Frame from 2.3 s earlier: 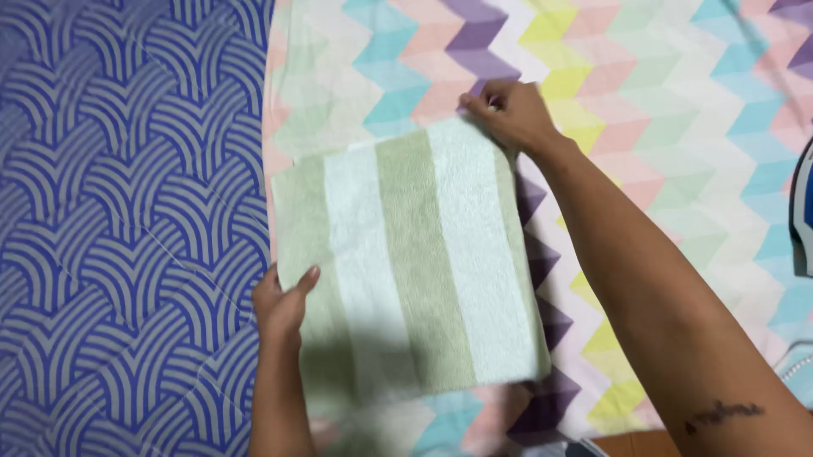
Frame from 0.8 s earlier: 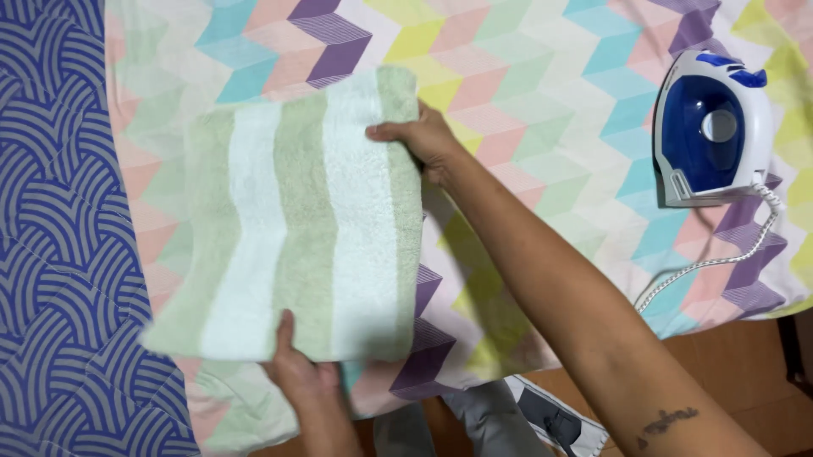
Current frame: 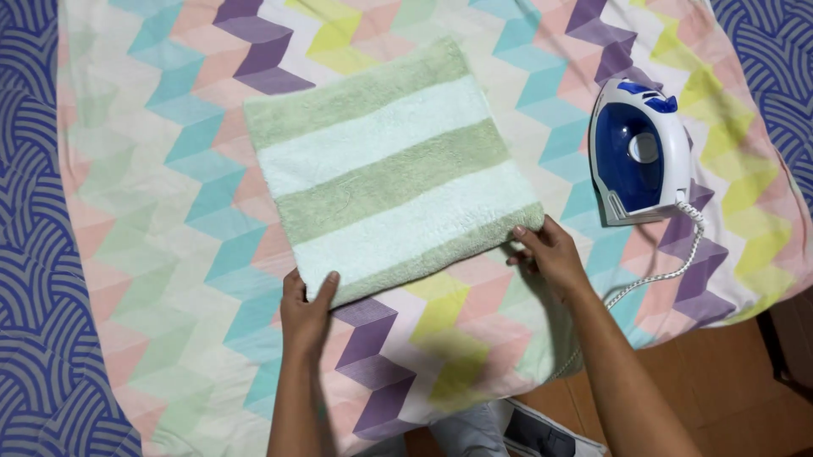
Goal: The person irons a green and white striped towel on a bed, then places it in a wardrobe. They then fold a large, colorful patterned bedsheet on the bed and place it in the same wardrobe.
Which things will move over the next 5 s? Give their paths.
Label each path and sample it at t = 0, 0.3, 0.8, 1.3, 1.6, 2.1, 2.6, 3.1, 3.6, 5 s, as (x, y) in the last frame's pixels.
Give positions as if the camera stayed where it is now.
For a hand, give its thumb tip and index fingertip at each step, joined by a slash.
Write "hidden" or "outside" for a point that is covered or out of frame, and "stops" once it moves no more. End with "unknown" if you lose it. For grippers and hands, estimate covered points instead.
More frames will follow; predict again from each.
blue and white steam iron: (638, 152) (638, 152) (638, 152) (616, 147) (589, 199) (448, 240) (403, 273) (370, 236) (312, 183) (557, 108)
left hand: (337, 272)/(315, 266) (335, 278)/(300, 279) (468, 223)/(441, 185) (540, 184)/(526, 143) (483, 207)/(451, 166) (367, 259)/(331, 230) (326, 296)/(320, 291) (337, 297)/(338, 304) (352, 303)/(350, 299) (367, 125)/(340, 88)
right hand: (517, 228)/(517, 224) (516, 238)/(517, 251) (466, 222)/(487, 180) (641, 175)/(693, 137) (619, 199)/(623, 183) (451, 241)/(466, 224) (378, 284)/(387, 278) (343, 249)/(355, 227) (275, 184)/(300, 185) (557, 81)/(567, 95)

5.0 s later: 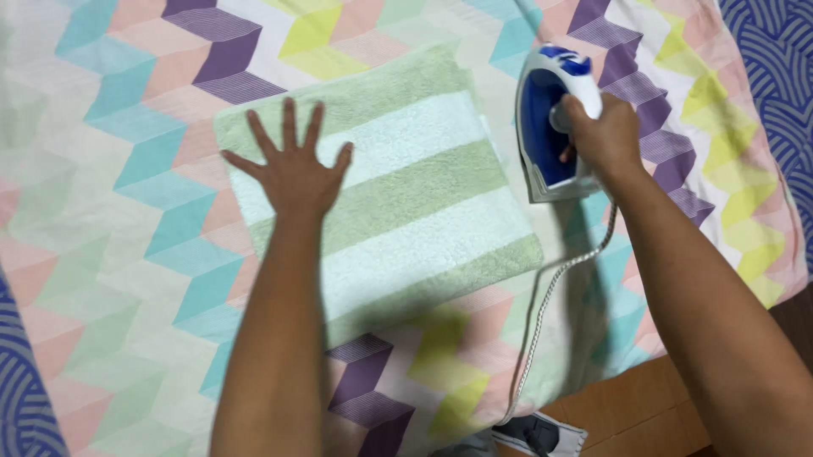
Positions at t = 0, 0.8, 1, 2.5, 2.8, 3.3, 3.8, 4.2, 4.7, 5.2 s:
green and white striped towel: (381, 197) (375, 208) (385, 216) outside outside outside outside outside hidden hidden
blue and white steam iron: (559, 123) (577, 131) (577, 131) (577, 131) (577, 131) hidden hidden hidden hidden hidden
left hand: (354, 149)/(320, 105) (271, 234)/(260, 235) (274, 225)/(270, 226) outside outside outside outside outside unknown
right hand: (566, 101)/(574, 115) (472, 173)/(494, 172) (501, 190)/(507, 192) outside/(355, 428) outside outside outside outside unknown

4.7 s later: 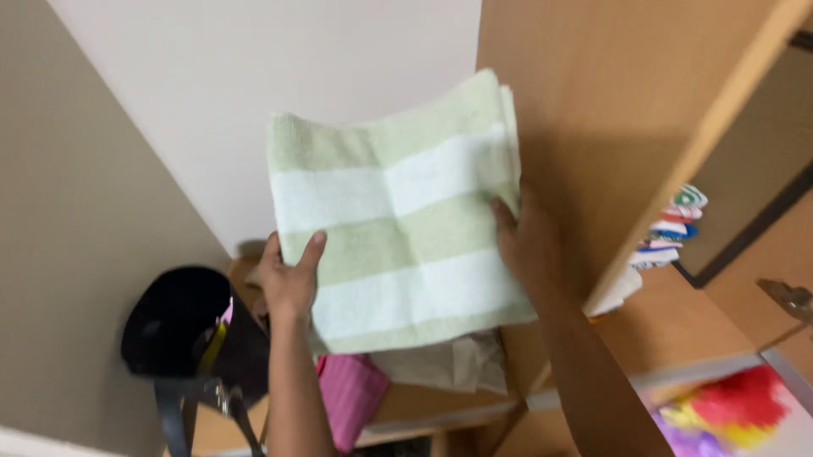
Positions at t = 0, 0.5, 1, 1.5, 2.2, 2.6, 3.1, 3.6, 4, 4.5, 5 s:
green and white striped towel: (400, 228) (412, 211) (409, 218) (425, 235) (425, 235) (425, 235) (425, 235) (425, 235) (425, 235) (425, 235) hidden
left hand: (321, 234)/(306, 226) (407, 206)/(371, 188) (408, 232)/(371, 215) (437, 294)/(408, 264) outside outside outside outside outside outside outside
right hand: (492, 202)/(509, 185) (445, 177)/(458, 153) (437, 188)/(452, 161) (436, 288)/(438, 247) outside outside outside outside outside outside outside

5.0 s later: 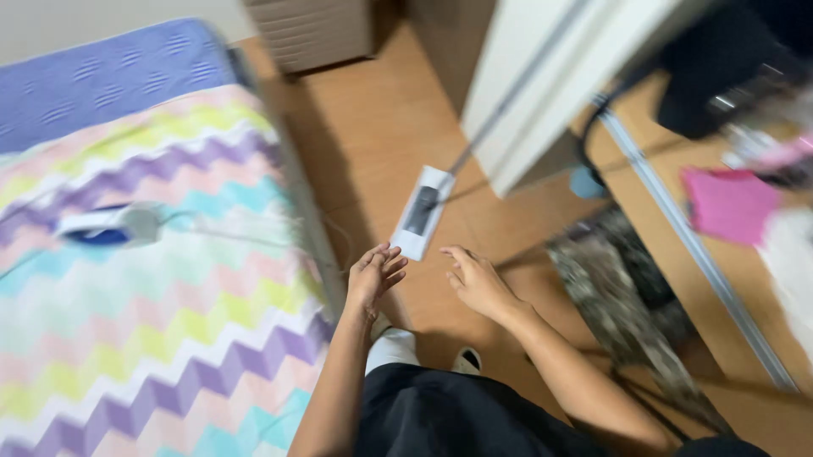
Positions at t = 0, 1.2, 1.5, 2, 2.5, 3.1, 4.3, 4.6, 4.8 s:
blue and white steam iron: (108, 226) (108, 226) (100, 224) (192, 222) (124, 237) (241, 100) (296, 81) (317, 64) (358, 98)
left hand: (380, 252)/(387, 243) (138, 242)/(145, 244) (132, 233)/(109, 237) (177, 228)/(178, 227) (117, 251)/(115, 240) (242, 116)/(248, 107) (306, 82)/(300, 80) (328, 59)/(327, 67) (370, 94)/(367, 100)
right hand: (452, 274)/(444, 248) (226, 202)/(217, 197) (253, 184)/(248, 185) (246, 241)/(235, 219) (312, 130)/(309, 132) (232, 94)/(233, 90) (268, 100)/(261, 108) (315, 97)/(320, 121) (339, 96)/(348, 106)

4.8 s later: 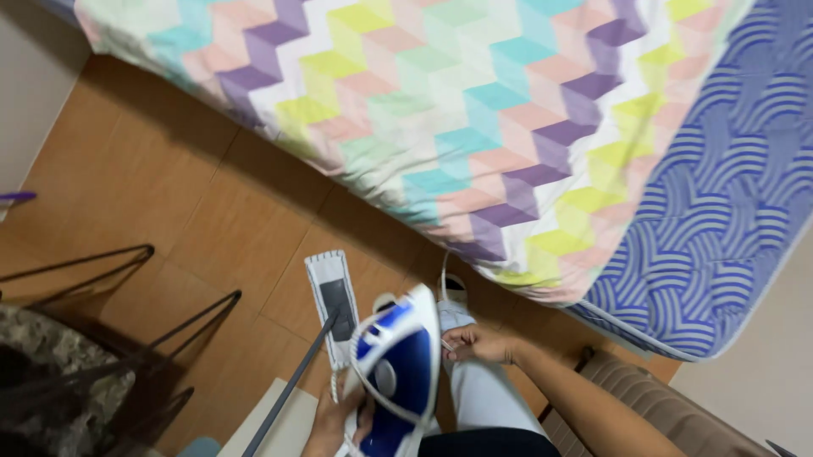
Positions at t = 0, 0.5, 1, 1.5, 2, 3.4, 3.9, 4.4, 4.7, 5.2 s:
blue and white steam iron: (391, 374) (352, 281) (362, 276) (370, 280) (372, 290) (381, 279) (418, 244) (429, 242) (425, 243) (422, 246)
white-fronted wooden drawer: hidden (428, 249) (428, 249) (443, 224) (449, 226) (415, 266) stops
left hand: (369, 392)/(379, 381) (372, 290)/(361, 290) (374, 276)/(367, 269) (379, 280)/(369, 277) (384, 292)/(373, 283) (404, 301)/(388, 285) (443, 250)/(426, 242) (451, 254)/(438, 238) (419, 253)/(420, 249) (398, 294)/(374, 300)
right hand: (448, 361)/(433, 356) (379, 287)/(384, 277) (384, 280)/(381, 280) (451, 221)/(451, 218) (458, 225)/(459, 222) (458, 316)/(463, 319) (524, 271)/(521, 267) (497, 264)/(499, 255) (443, 261)/(452, 250) (431, 265)/(443, 247)

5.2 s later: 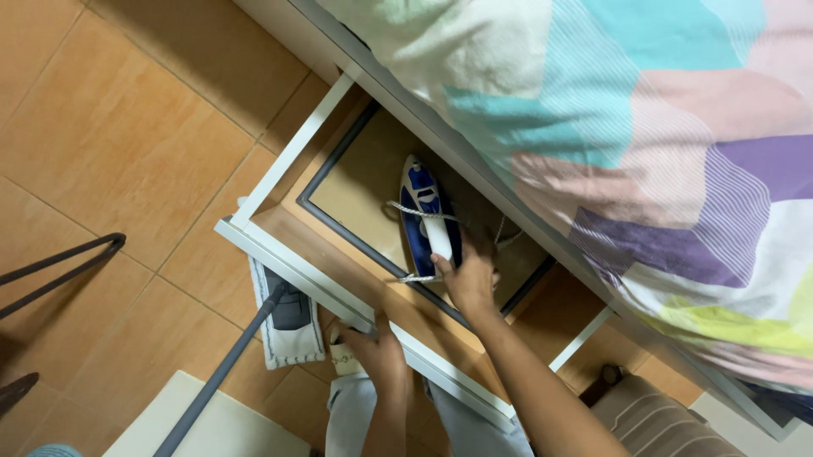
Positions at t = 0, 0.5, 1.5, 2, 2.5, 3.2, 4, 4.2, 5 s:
blue and white steam iron: (429, 222) (452, 220) hidden hidden hidden hidden hidden hidden hidden
white-fronted wooden drawer: (406, 260) (426, 254) (522, 244) hidden hidden hidden hidden hidden hidden
colorful zigzag-patterned bedsheet: (648, 140) (648, 140) (648, 140) (648, 140) (648, 140) (648, 140) outside hidden hidden
left hand: (377, 306)/(331, 309) (373, 310)/(377, 302) (486, 196)/(407, 163) (591, 165)/(598, 75) outside outside unknown
right hand: (436, 256)/(460, 227) (468, 343)/(491, 320) (589, 301)/(604, 283) (686, 205)/outside outside outside unknown

